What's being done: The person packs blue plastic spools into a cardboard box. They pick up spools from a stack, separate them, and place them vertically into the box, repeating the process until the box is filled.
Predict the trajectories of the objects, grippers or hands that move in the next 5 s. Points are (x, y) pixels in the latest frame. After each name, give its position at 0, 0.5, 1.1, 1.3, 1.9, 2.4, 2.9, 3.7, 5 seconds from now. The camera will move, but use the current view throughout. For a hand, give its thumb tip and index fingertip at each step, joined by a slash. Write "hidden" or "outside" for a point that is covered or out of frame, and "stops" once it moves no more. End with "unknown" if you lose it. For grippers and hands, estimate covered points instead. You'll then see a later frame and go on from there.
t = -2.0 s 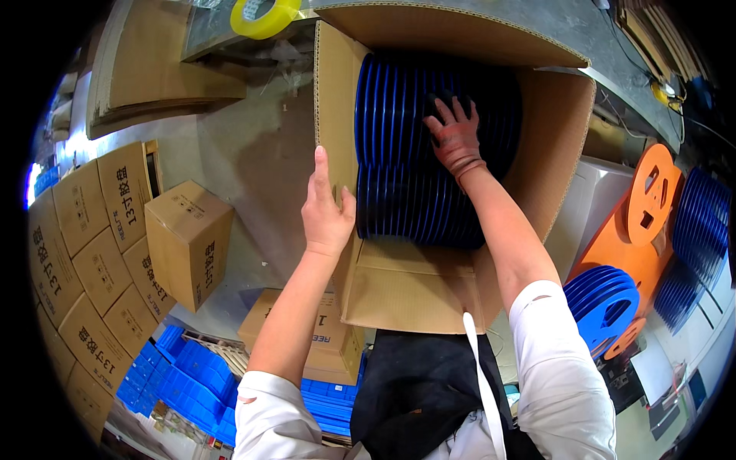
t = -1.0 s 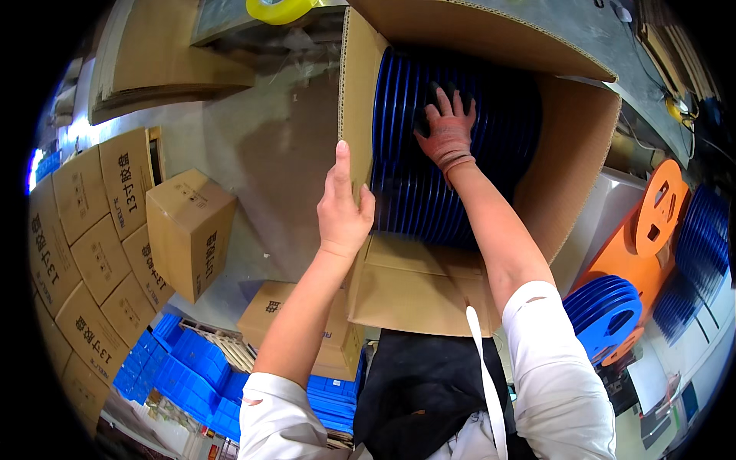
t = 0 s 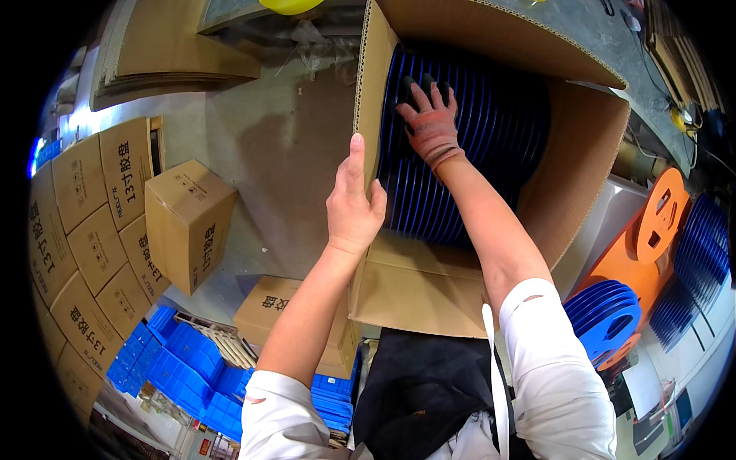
blue plastic spool: (607, 328) (607, 328) (598, 349) (590, 342) (632, 387) (629, 411) (583, 410) (508, 384) outside
blue plastic spool: hidden hidden (592, 341) (585, 332) (629, 384) (627, 417) (579, 415) (505, 379) (408, 378)
blue plastic spool: hidden hidden (590, 336) (583, 328) (626, 383) (626, 417) (577, 415) (504, 380) (373, 365)
left hand: (373, 184)/(353, 136) (373, 184)/(354, 136) (368, 178)/(349, 127) (363, 209)/(344, 168) (377, 346)/(367, 326) (376, 346)/(377, 317) (291, 316)/(292, 288) (271, 296)/(281, 268) (359, 410)/(307, 287)
right hand: (406, 124)/(402, 105) (393, 131)/(408, 102) (538, 349)/(579, 354) (520, 351)/(553, 351) (596, 410)/(613, 408) outside/(608, 452) (579, 454)/(581, 447) (527, 444)/(527, 432) outside/(486, 459)

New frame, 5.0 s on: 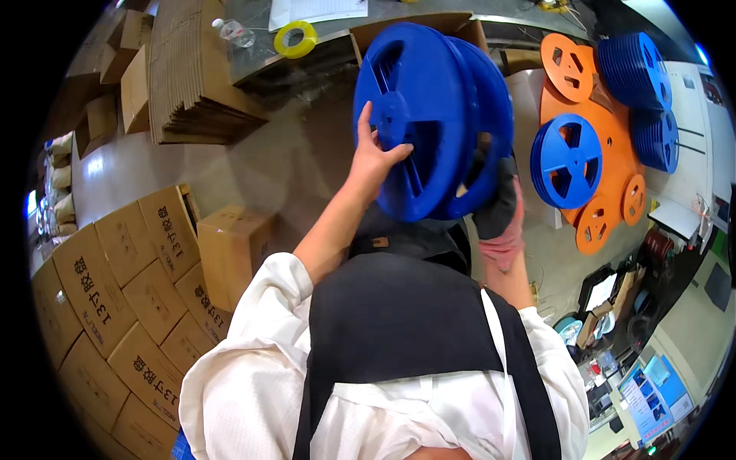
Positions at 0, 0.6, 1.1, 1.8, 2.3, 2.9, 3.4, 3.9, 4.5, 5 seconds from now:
blue plastic spool: (474, 129) (502, 124) (484, 122) (359, 118) (297, 181) (343, 190) (358, 193) (375, 165) (392, 146) (391, 143)
blue plastic spool: (421, 122) (310, 134) (270, 147) (346, 122) (294, 181) (337, 190) (351, 193) (368, 166) (379, 158) (355, 139)
blue plastic spool: (405, 121) (309, 137) (269, 150) (334, 127) (292, 183) (333, 188) (346, 191) (361, 167) (370, 158) (347, 141)
left hand: (411, 150)/(370, 108) (271, 148)/(315, 108) (246, 184)/(277, 131) (378, 161)/(389, 137) (307, 193)/(325, 177) (387, 193)/(382, 172) (404, 186)/(394, 171) (405, 156)/(391, 152) (406, 149)/(394, 143) (403, 130)/(385, 121)
right hand: (512, 166)/(491, 150) (578, 186)/(562, 167) (571, 182)/(553, 162) (322, 218)/(335, 161) (425, 181)/(423, 156) (397, 171)/(386, 156) (398, 178)/(390, 163) (413, 166)/(402, 159) stops

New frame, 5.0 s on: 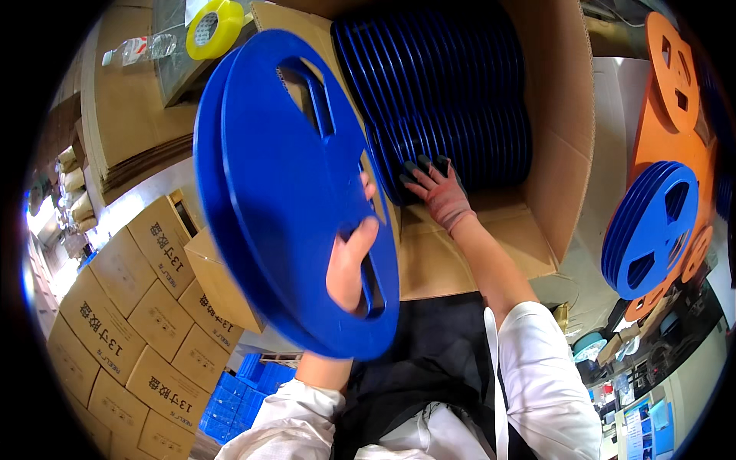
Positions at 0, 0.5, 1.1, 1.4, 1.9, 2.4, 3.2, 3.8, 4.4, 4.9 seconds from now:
open cardboard box: (443, 136) (443, 136) (443, 136) (435, 143) (455, 161) (458, 176) stops
blue plastic spool: (311, 190) (352, 93) (381, 112) stops
blue plastic spool: (293, 201) (351, 142) (375, 114) stops
left hand: (371, 217)/(345, 176) (383, 150)/(357, 128) (342, 172)/(297, 139) (369, 226)/(357, 213) (375, 248)/(364, 229) (372, 290)/(359, 274) (383, 292)/(375, 279) (386, 293)/(381, 283) stops
right hand: (426, 196)/(406, 181) (423, 197)/(406, 184) (421, 202)/(405, 183) (553, 178)/(588, 161) (552, 213)/(560, 203) (505, 258)/(518, 232) (512, 205)/(518, 181) (515, 198)/(508, 181) (500, 196)/(495, 183) (491, 194)/(487, 181)

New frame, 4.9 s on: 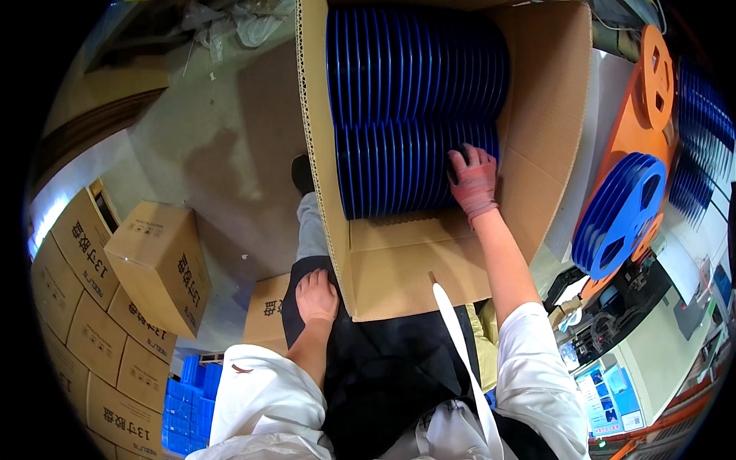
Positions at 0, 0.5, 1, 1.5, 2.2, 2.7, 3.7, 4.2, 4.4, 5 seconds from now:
open cardboard box: (431, 147) (431, 147) (431, 147) (431, 147) (431, 147) (431, 147) (431, 147) (431, 147) (431, 147) (430, 112)
right hand: (452, 170)/(449, 155) (440, 171)/(442, 155) (433, 172)/(427, 159) (419, 170)/(415, 156) (405, 170)/(402, 156) (393, 174)/(395, 159) (373, 174)/(369, 163) (359, 180)/(360, 162) (356, 183)/(361, 157) (476, 261)/(469, 247)

